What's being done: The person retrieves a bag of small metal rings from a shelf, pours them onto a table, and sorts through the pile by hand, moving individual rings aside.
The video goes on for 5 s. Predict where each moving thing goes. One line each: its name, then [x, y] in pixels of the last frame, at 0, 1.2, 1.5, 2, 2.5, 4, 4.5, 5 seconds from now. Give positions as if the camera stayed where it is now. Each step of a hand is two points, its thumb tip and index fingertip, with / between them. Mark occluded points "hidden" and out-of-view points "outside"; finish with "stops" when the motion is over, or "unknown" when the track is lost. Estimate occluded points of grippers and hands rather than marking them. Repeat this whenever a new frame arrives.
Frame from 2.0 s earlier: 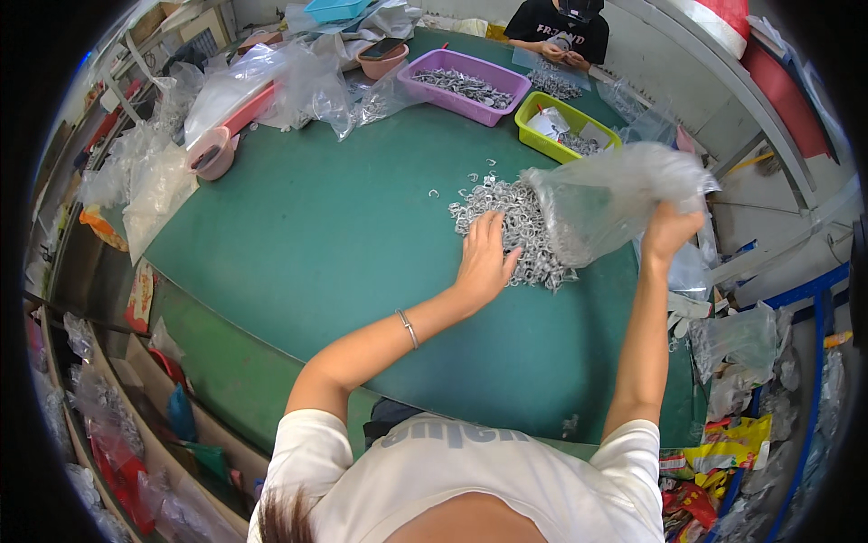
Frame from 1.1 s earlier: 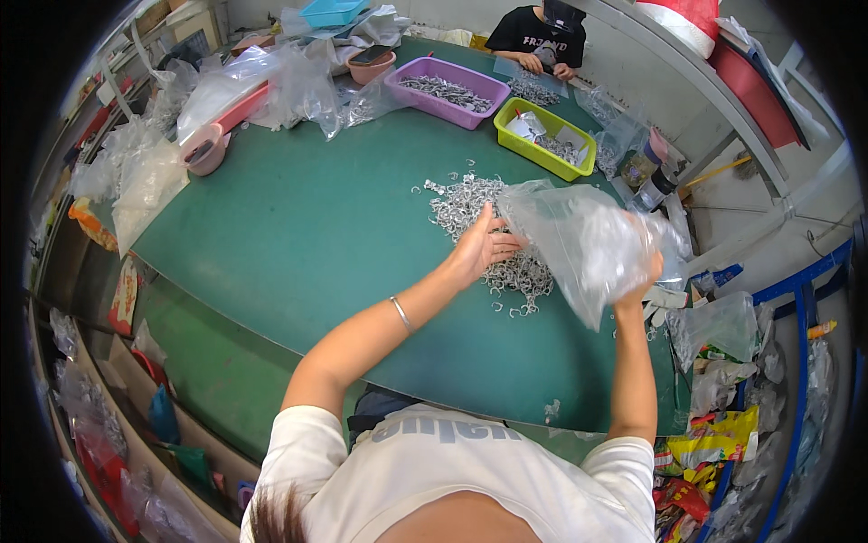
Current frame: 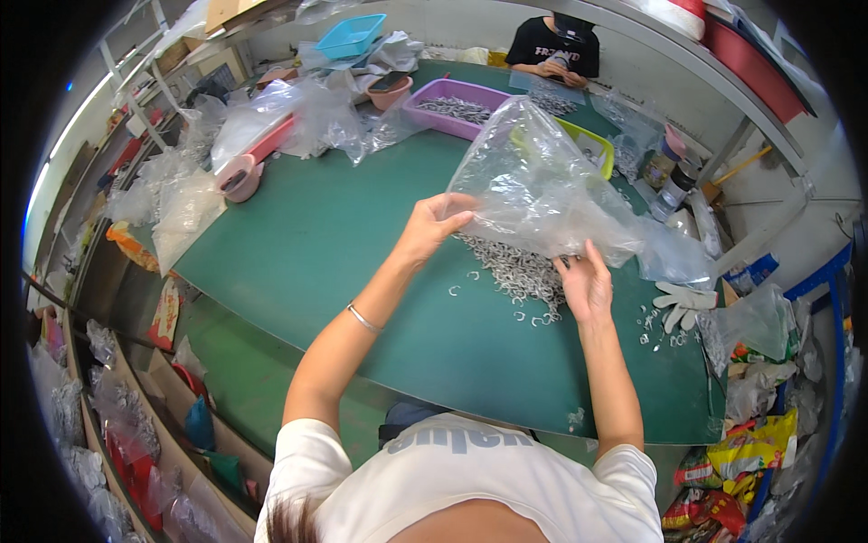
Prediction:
large clear plastic bag: [540, 187] [369, 243] [360, 248] [351, 258] [231, 254] hidden hidden hidden
pile of small metal rings: [519, 265] [519, 265] [519, 265] [519, 265] [519, 265] [519, 265] [509, 236] [523, 240]
left hand: [474, 217]/[476, 204] [306, 249]/[304, 239] [302, 277]/[302, 265] [274, 269]/[287, 266] [233, 268]/[217, 261] [271, 191]/[266, 173] [349, 203]/[348, 179] [513, 231]/[521, 217]
right hand: [591, 241]/[585, 228] [452, 206]/[431, 215] [402, 233]/[400, 220] [390, 241]/[382, 232] [362, 282]/[354, 272] [450, 302]/[449, 307] [510, 254]/[538, 226] [494, 269]/[505, 238]

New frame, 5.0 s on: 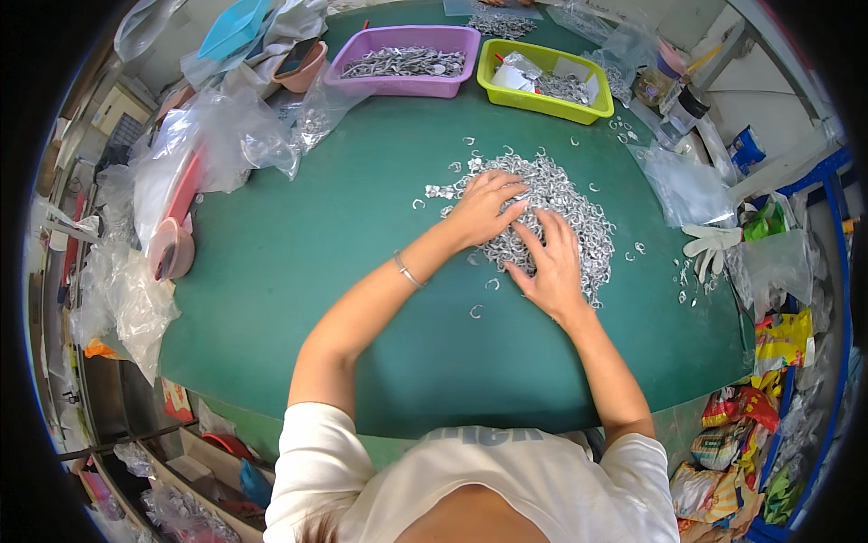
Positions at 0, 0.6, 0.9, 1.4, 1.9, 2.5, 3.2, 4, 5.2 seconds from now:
small clear zip bag: hidden hidden hidden [686, 181] [688, 190] [700, 180] [491, 311] [351, 273] [419, 309]
stack of clear zip bags: [685, 187] [685, 187] [685, 187] [691, 196] [690, 207] [713, 227] [713, 227] [693, 188] [699, 200]
left hand: [519, 208]/[523, 185] [484, 270]/[489, 242] [531, 232]/[533, 200] [513, 291]/[521, 262] [474, 313]/[478, 277] [486, 294]/[483, 263] [487, 311]/[483, 290] [338, 304]/[342, 296] [441, 364]/[407, 336]
right hand: [511, 265]/[518, 226] [567, 293]/[566, 281] [650, 205]/[671, 184] [692, 204]/[692, 196] [687, 223]/[687, 224] [727, 191]/[723, 189] [632, 283]/[623, 282] [720, 161]/[719, 167] [461, 334]/[456, 338]

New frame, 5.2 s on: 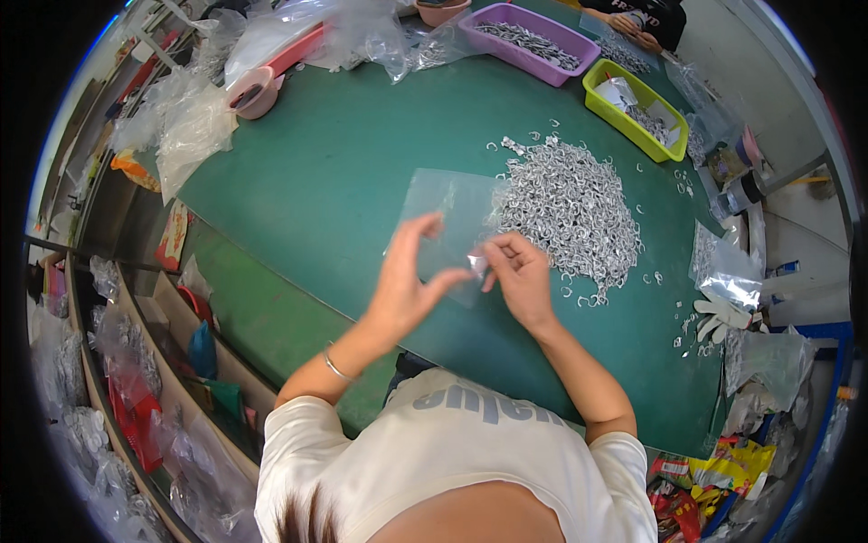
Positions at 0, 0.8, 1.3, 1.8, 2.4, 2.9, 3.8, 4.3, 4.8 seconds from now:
small clear zip bag: [450, 228] [496, 202] [443, 210] [406, 145] stops
left hand: [456, 262]/[442, 218] [432, 225]/[437, 212] [403, 196]/[413, 184] [461, 193]/[476, 162] [490, 282]/[514, 272] [476, 270]/[484, 259] [532, 266]/[541, 242] [539, 289]/[561, 273] [547, 293]/[568, 285]
right hand: [484, 248]/[477, 251] [480, 258]/[482, 260] [475, 259]/[478, 256] [559, 247]/[576, 224] [566, 313]/[574, 303] [573, 236]/[582, 231] [606, 286]/[610, 275] [610, 285]/[611, 267] [635, 310]/[629, 306]

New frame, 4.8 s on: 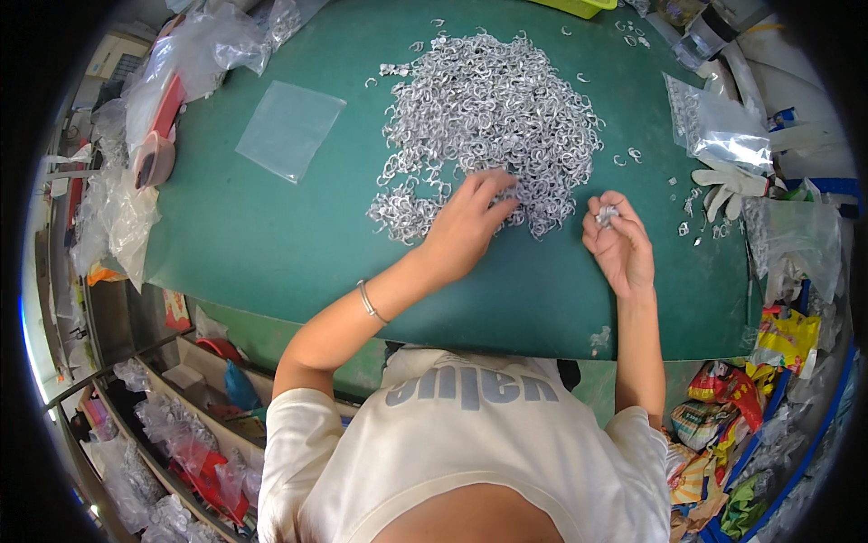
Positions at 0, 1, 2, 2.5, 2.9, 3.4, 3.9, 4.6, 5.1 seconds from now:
handful of small metal pieces: [606, 214] hidden [576, 262] [578, 253] [579, 247] [580, 240] [515, 243] [479, 242] [497, 236]
left hand: [495, 220]/[515, 203] [447, 239]/[458, 221] [487, 240]/[486, 227] [481, 242]/[478, 224] [489, 238]/[489, 217] [491, 232]/[495, 218] [430, 222]/[426, 197] [384, 228]/[376, 203] [396, 232]/[403, 218]
right hand: [611, 209]/[603, 205] [584, 233]/[594, 218] [570, 234]/[558, 244] [540, 215]/[535, 203] [517, 235]/[516, 219] [557, 225]/[556, 212] [513, 223]/[498, 217] [455, 242]/[467, 234] [492, 209]/[477, 205]

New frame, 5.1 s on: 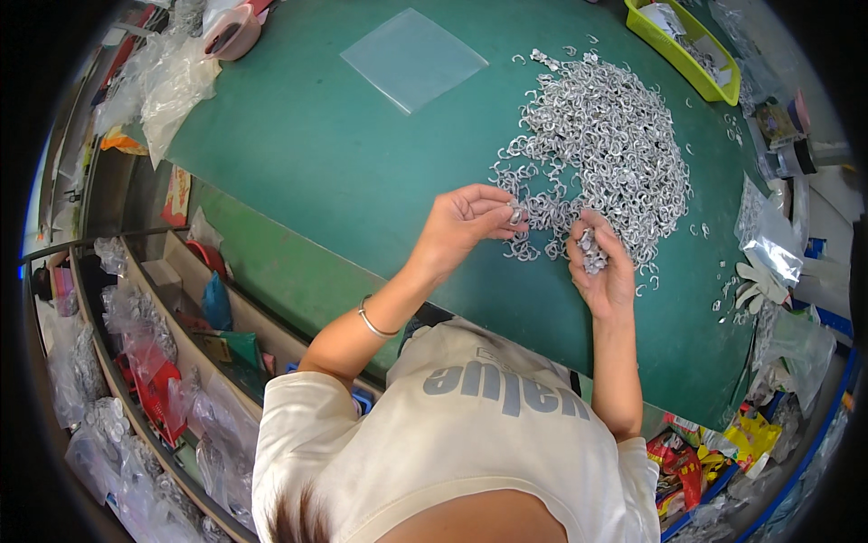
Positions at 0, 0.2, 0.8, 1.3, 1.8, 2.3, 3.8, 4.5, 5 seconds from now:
handful of small metal pieces: [591, 252] [577, 257] [572, 246] [588, 251] [590, 240] [596, 243] [585, 280] [613, 229] [597, 242]
left hand: [506, 210]/[513, 199] [516, 217]/[520, 198] [547, 232]/[550, 195] [542, 210]/[548, 183] [569, 231]/[582, 214] [562, 233]/[568, 224] [563, 253]/[571, 244] [560, 165]/[572, 125] [505, 183]/[518, 156]
right hand: [597, 227]/[583, 217] [565, 223]/[553, 212] [561, 218]/[554, 217] [603, 222]/[588, 214] [588, 219]/[583, 211] [591, 226]/[591, 222] [572, 277]/[570, 283] [632, 211]/[614, 199] [609, 205]/[597, 209]

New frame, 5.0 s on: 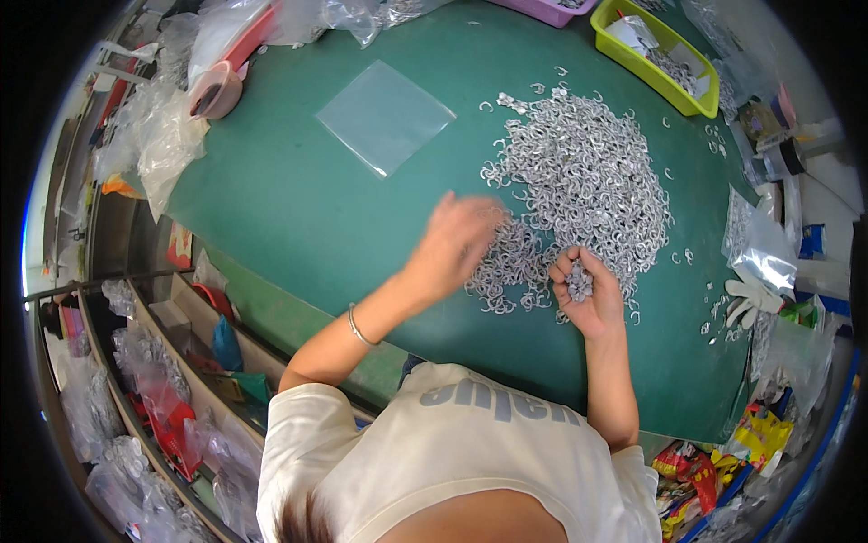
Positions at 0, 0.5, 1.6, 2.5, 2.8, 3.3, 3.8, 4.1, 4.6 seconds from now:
small clear zip bag: [384, 117] [382, 105] [392, 130] [407, 186] stops
handful of small metal pieces: [579, 281] [558, 270] [391, 135] stops
left hand: [481, 237]/[491, 210] [403, 150]/[401, 146] [350, 92]/[346, 86] [485, 300]/[500, 294] [474, 271]/[487, 249] [460, 281]/[481, 261] [472, 295]/[504, 283] [489, 303]/[514, 293] [507, 339]/[520, 320]
right hand: [585, 249]/[572, 254] [550, 236]/[535, 243] [530, 283]/[525, 245] [593, 340]/[595, 332] [580, 335]/[586, 322] [573, 340]/[580, 333] [578, 348]/[588, 337] [579, 351]/[585, 350] [570, 357]/[582, 335]

